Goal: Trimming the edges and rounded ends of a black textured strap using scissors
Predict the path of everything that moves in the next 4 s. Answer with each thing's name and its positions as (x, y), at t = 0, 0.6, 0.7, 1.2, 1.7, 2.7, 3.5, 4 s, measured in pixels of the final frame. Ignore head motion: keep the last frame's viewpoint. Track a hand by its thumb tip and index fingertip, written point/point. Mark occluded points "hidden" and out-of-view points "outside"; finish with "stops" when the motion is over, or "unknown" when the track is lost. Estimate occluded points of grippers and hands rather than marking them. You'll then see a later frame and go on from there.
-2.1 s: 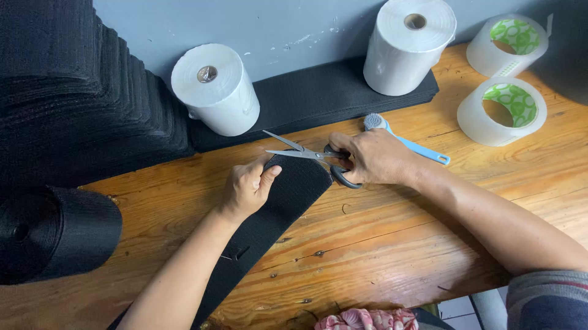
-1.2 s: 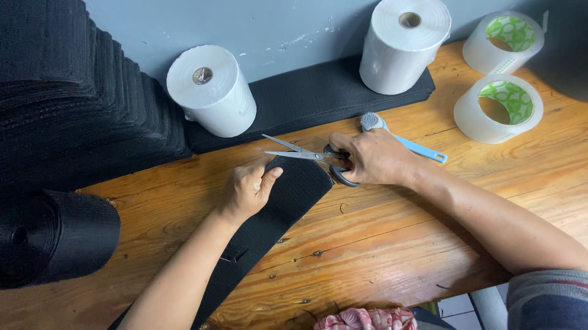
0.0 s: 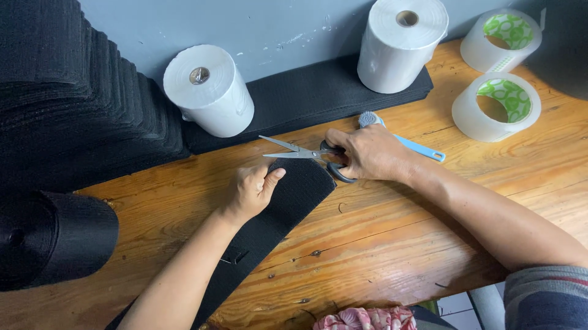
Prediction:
black textured strap: (251, 241) (250, 242) (250, 242) (251, 242) (251, 242) (251, 242) (241, 231) (239, 230)
black-handled scissors: (314, 154) (314, 154) (313, 153) (313, 152) (313, 152) (312, 152) (341, 167) (343, 155)
left hand: (280, 170)/(272, 177) (283, 170)/(271, 178) (283, 171)/(274, 177) (283, 171)/(269, 181) (284, 171)/(269, 183) (285, 174)/(278, 172) (258, 150)/(251, 156) (254, 147)/(249, 155)
right hand: (333, 170)/(338, 148) (333, 169)/(334, 145) (332, 170)/(331, 144) (332, 168)/(331, 139) (332, 167)/(330, 138) (332, 167)/(332, 139) (367, 175)/(356, 137) (366, 179)/(364, 142)

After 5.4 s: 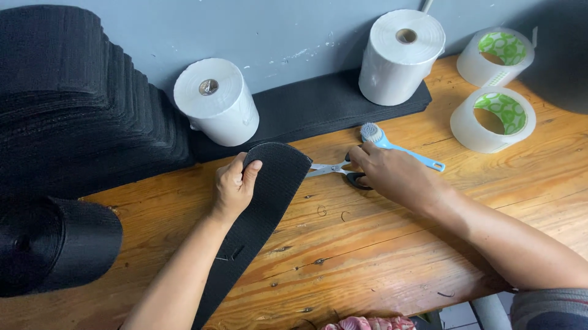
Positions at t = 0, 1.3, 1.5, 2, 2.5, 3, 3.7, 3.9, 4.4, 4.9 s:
black textured strap: (244, 238) (244, 246) (248, 246) (253, 247) (252, 251) stops
left hand: (257, 161)/(255, 164) (286, 180)/(270, 191) (285, 177)/(272, 185) (276, 180)/(272, 185) (278, 184)/(261, 199) (278, 184)/(263, 199) (275, 181)/(262, 198) stops
right hand: (362, 183)/(360, 163) (315, 187)/(331, 208) (316, 187)/(332, 206) (314, 191)/(334, 213) (314, 195)/(331, 210) (315, 191)/(335, 200) (308, 176)/(315, 186) (311, 182)/(322, 188) (311, 177)/(321, 189) (318, 201)/(338, 209)

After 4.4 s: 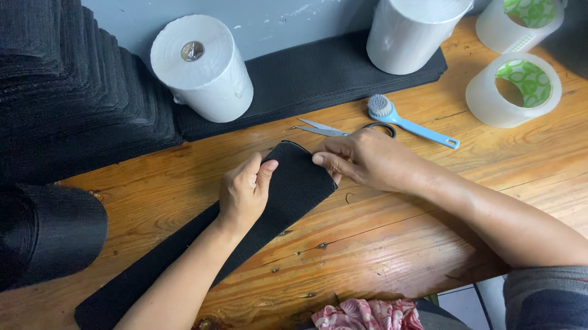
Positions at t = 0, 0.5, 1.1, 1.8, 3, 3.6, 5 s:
black-handled scissors: (344, 134) (344, 134) (344, 134) (345, 149) (346, 139) stops
left hand: (274, 161)/(262, 177) (272, 163)/(259, 181) (270, 162)/(256, 183) (269, 165)/(255, 185) (282, 167)/(261, 181) (280, 165)/(266, 173) (273, 165)/(274, 161)
right hand: (316, 157)/(327, 170) (324, 183)/(346, 192) (378, 157)/(385, 140) (373, 154)/(375, 142) (324, 174)/(343, 188) (358, 142)/(357, 133) (381, 146)/(380, 127)

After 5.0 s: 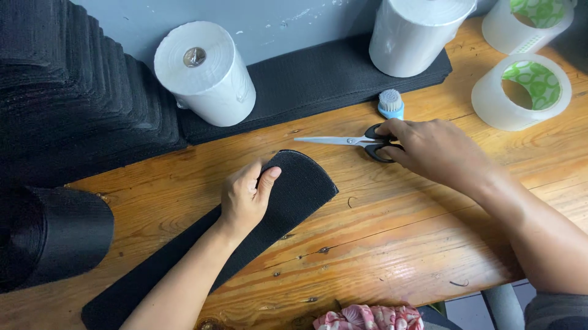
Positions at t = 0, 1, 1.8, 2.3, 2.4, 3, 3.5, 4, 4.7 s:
black-handled scissors: (352, 141) (332, 173) stops
left hand: (274, 170)/(276, 165) (274, 168)/(267, 177) (277, 168)/(267, 181) (279, 168)/(268, 183) (280, 168)/(269, 179) (280, 167)/(266, 182) (278, 169)/(269, 181) (278, 170)/(272, 177) (282, 170)/(268, 185)
right hand: (384, 150)/(384, 131) (354, 209)/(365, 179) (349, 205)/(359, 174) (347, 209)/(362, 175) stops

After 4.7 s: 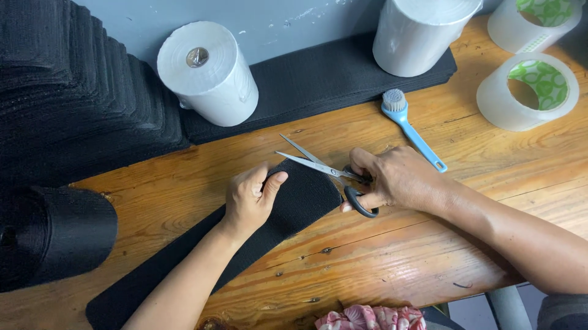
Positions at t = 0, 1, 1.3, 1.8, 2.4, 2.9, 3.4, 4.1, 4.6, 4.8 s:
right hand: (345, 209)/(362, 172) (343, 203)/(358, 169) (344, 199)/(357, 167) (346, 195)/(358, 168) (344, 190)/(355, 163) (344, 187)/(353, 160) (344, 185)/(354, 158) (346, 181)/(356, 156) stops

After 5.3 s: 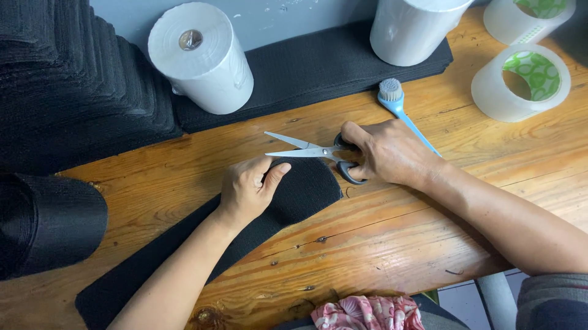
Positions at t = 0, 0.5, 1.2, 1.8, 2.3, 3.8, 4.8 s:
black-handled scissors: (325, 152) (342, 134) (372, 133) (355, 136) stops
left hand: (285, 165)/(272, 176) (285, 161)/(275, 168) (278, 156)/(275, 163) (280, 157)/(269, 172) (272, 152)/(256, 171) (253, 146)/(248, 155) (244, 146)/(245, 155)
right hand: (346, 168)/(352, 142) (364, 154)/(365, 129) (395, 148)/(400, 114) (381, 157)/(380, 133) (322, 171)/(332, 190) (389, 148)/(390, 131) (381, 151)/(390, 140)

